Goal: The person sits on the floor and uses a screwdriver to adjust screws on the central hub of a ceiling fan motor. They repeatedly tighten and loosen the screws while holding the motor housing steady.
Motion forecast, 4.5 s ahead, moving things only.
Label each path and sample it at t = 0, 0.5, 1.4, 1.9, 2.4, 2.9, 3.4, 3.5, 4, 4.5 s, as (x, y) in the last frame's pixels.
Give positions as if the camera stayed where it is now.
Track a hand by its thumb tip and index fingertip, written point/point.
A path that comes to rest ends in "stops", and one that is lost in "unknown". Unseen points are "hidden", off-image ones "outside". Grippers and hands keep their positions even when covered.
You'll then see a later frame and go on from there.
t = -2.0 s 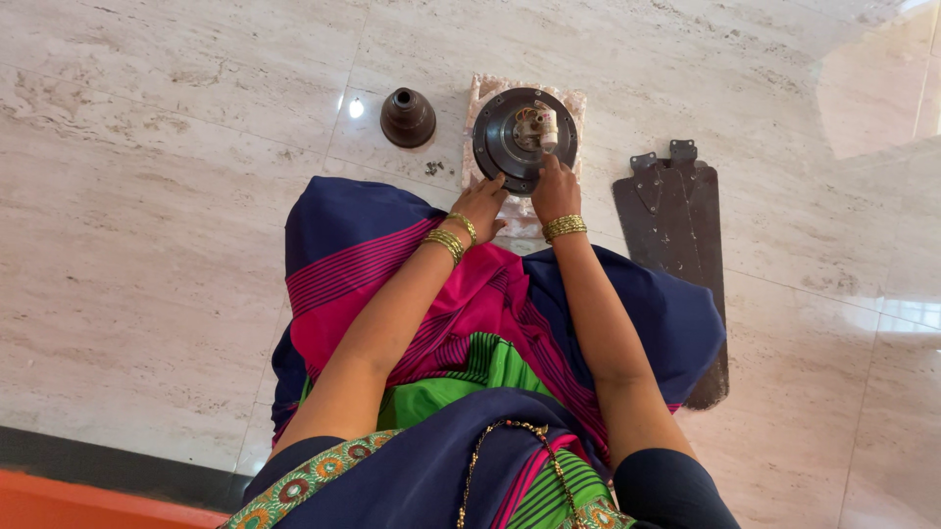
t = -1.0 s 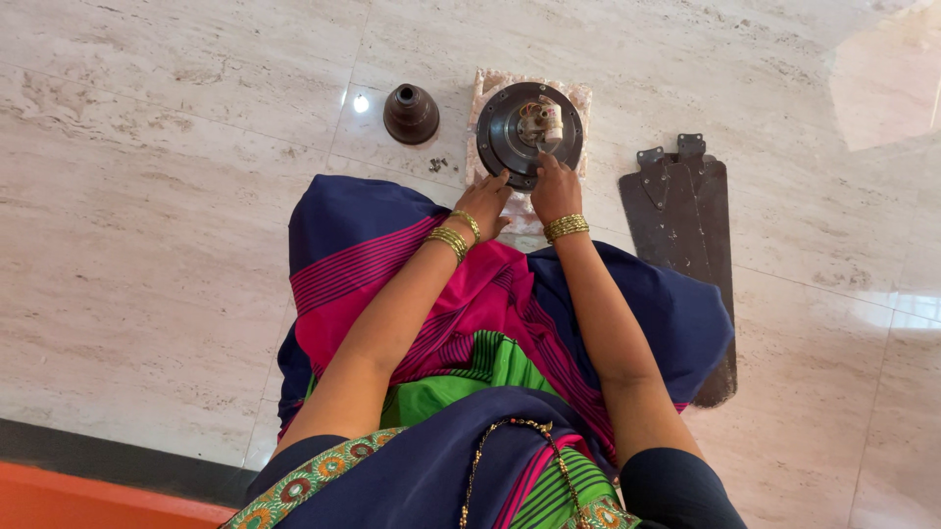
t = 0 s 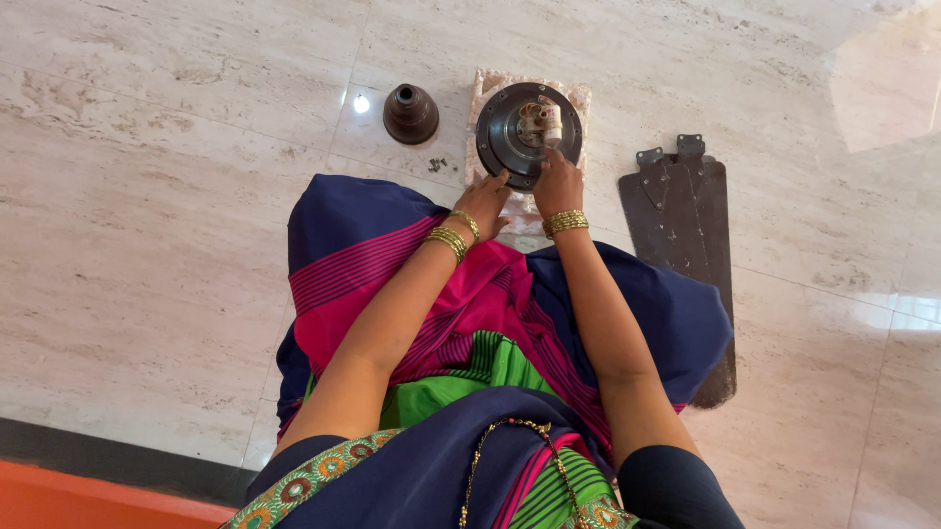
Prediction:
small metal screwdriver with dark handle: (544, 153) (534, 154) (536, 158) (540, 155) (536, 152) (546, 160) (544, 160) (546, 160) (545, 161) (540, 173)
left hand: (504, 223)/(508, 191) (504, 222)/(507, 193) (503, 225)/(505, 195) (502, 224)/(505, 194) (502, 224)/(505, 194) (502, 224)/(505, 195) (501, 225)/(505, 196) (502, 225)/(505, 196) (503, 225)/(506, 196) (505, 186)/(500, 171)
right hand: (545, 166)/(544, 151) (537, 170)/(535, 157) (540, 168)/(536, 157) (547, 169)/(542, 159) (543, 166)/(538, 154) (552, 168)/(547, 158) (547, 168)/(543, 157) (547, 168)/(543, 155) (545, 166)/(542, 150) (542, 182)/(545, 171)

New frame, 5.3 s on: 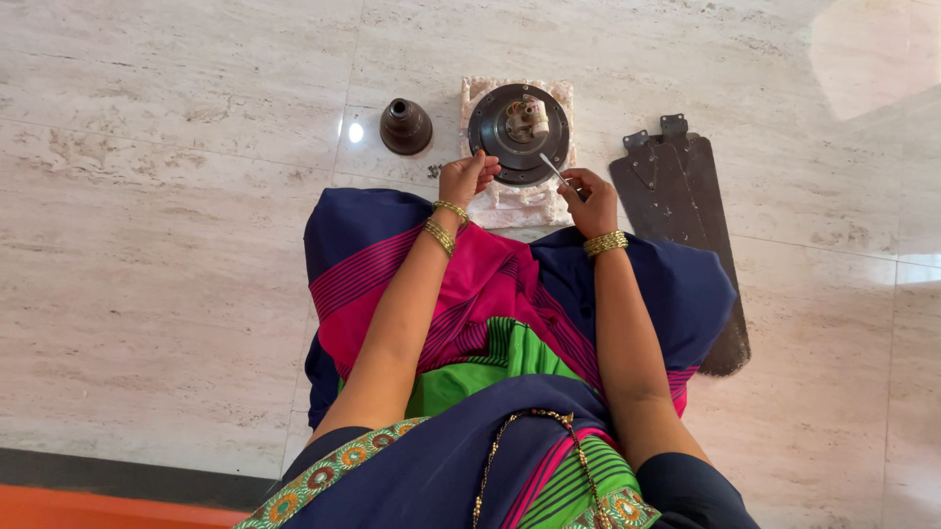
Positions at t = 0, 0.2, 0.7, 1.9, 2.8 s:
small metal screwdriver with dark handle: (559, 173) (554, 177) (541, 170) (529, 156) (515, 158)
left hand: (483, 151)/(496, 161) (472, 147)/(498, 162) (501, 171)/(500, 174) (510, 189)/(498, 168) (510, 189)/(499, 169)
right hand: (559, 188)/(562, 177) (556, 189)/(559, 177) (550, 190)/(547, 168) (534, 167)/(531, 155) (524, 165)/(518, 155)

